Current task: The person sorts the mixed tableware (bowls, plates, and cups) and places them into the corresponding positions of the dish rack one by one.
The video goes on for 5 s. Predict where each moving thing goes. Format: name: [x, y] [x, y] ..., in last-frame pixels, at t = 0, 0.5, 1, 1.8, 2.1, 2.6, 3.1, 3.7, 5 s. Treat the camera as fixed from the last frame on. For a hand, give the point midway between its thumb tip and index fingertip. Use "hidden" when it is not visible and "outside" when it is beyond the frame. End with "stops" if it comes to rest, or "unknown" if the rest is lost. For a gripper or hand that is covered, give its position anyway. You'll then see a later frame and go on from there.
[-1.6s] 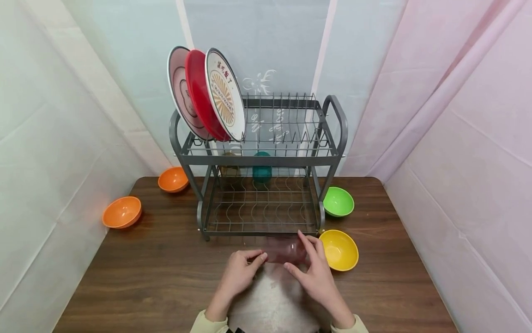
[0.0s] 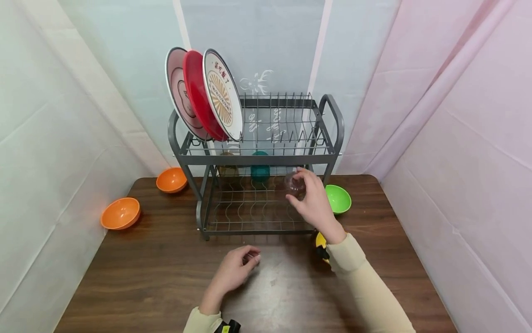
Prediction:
translucent purple cup: [293, 185] [284, 174] [285, 169] [287, 162] stops
yellow bowl: [323, 244] [323, 244] [323, 244] [323, 244] [323, 244] [323, 244] [323, 244] [323, 244] [336, 246]
left hand: [263, 257] [244, 252] [248, 254] [249, 254] [250, 253] [248, 250] [248, 247] [249, 247] [252, 250]
right hand: [295, 189] [288, 171] [291, 163] [288, 160] [288, 161] [281, 186] [283, 220] [306, 251] [322, 257]

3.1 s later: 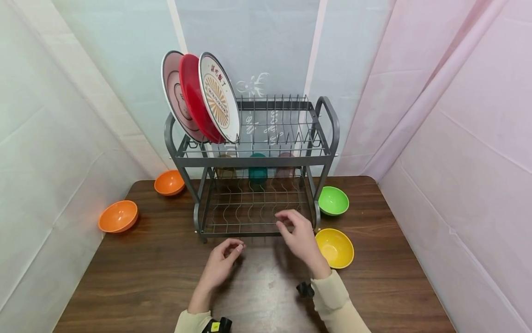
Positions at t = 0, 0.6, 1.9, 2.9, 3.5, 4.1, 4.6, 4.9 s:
yellow bowl: [335, 249] [335, 249] [332, 247] [310, 257] [285, 266] [275, 264] [273, 248] [273, 235]
left hand: [245, 249] [247, 249] [249, 252] [250, 245] [279, 259] [279, 263] [279, 254] [283, 245]
right hand: [281, 221] [304, 252] [320, 258] [312, 260] [294, 266] [289, 261] [302, 248] [314, 245]

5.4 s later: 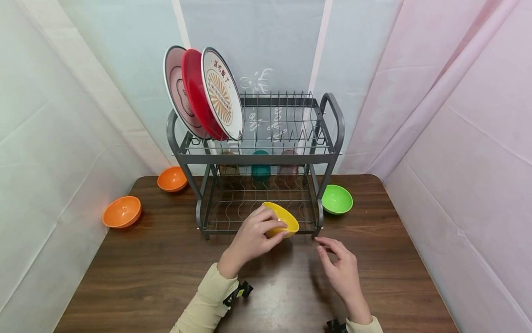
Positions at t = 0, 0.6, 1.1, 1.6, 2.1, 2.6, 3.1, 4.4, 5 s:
yellow bowl: [279, 220] [282, 206] [285, 200] [288, 200] [293, 202] stops
green bowl: [337, 200] [337, 200] [337, 200] [337, 200] [337, 200] [337, 200] [337, 200] [338, 215] [337, 232]
left hand: [291, 234] [298, 226] [300, 221] [305, 221] [309, 223] [313, 228] [317, 248] [289, 254] [257, 248]
right hand: [322, 246] [318, 248] [317, 249] [316, 248] [321, 244] [340, 234] [336, 225] [338, 232] [336, 243]

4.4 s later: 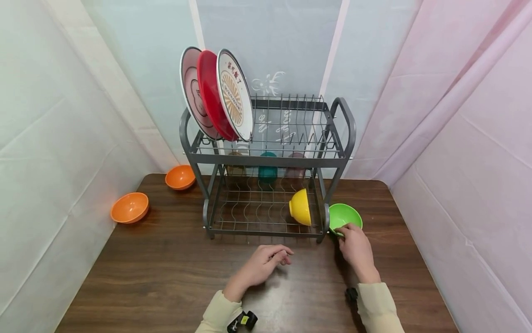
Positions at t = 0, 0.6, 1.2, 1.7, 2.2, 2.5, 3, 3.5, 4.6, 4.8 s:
green bowl: [345, 219] [344, 236] [329, 258] [306, 271] [296, 274] [295, 271] [286, 268] [278, 251] [281, 216] [282, 212]
left hand: [295, 256] [263, 249] [265, 247] [290, 259] [295, 267] [292, 265] [286, 259] [282, 247] [290, 227] [292, 225]
right hand: [344, 237] [342, 247] [337, 257] [313, 269] [305, 271] [306, 267] [304, 263] [305, 261] [311, 265] [313, 263]

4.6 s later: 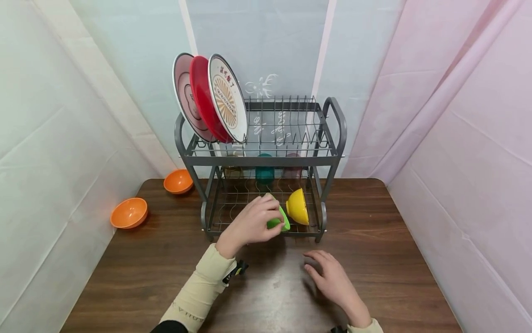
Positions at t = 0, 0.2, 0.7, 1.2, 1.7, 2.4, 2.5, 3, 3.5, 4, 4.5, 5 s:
green bowl: [277, 216] [278, 211] [279, 208] [283, 206] stops
left hand: [286, 226] [288, 224] [292, 219] [296, 220] [297, 221] [300, 222] [299, 223] [255, 226] [143, 207] [132, 208] [147, 220] [152, 225]
right hand: [309, 263] [310, 261] [301, 270] [300, 272] [300, 271] [300, 271] [301, 270] [312, 267] [313, 265] [315, 267] stops

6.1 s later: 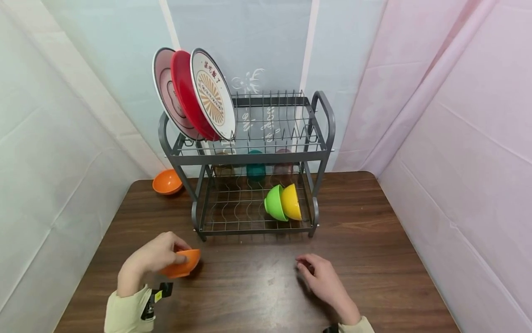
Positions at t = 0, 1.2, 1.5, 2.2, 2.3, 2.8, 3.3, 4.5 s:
orange bowl: [181, 263] [257, 277] [262, 266] [265, 245] [263, 238] [256, 215] [260, 206] [258, 202]
left hand: [190, 261] [250, 263] [252, 249] [259, 244] [261, 246] [265, 263] [248, 265] [207, 249]
right hand: [301, 266] [275, 289] [280, 286] [279, 261] [278, 255] [268, 230] [268, 218] [270, 215]

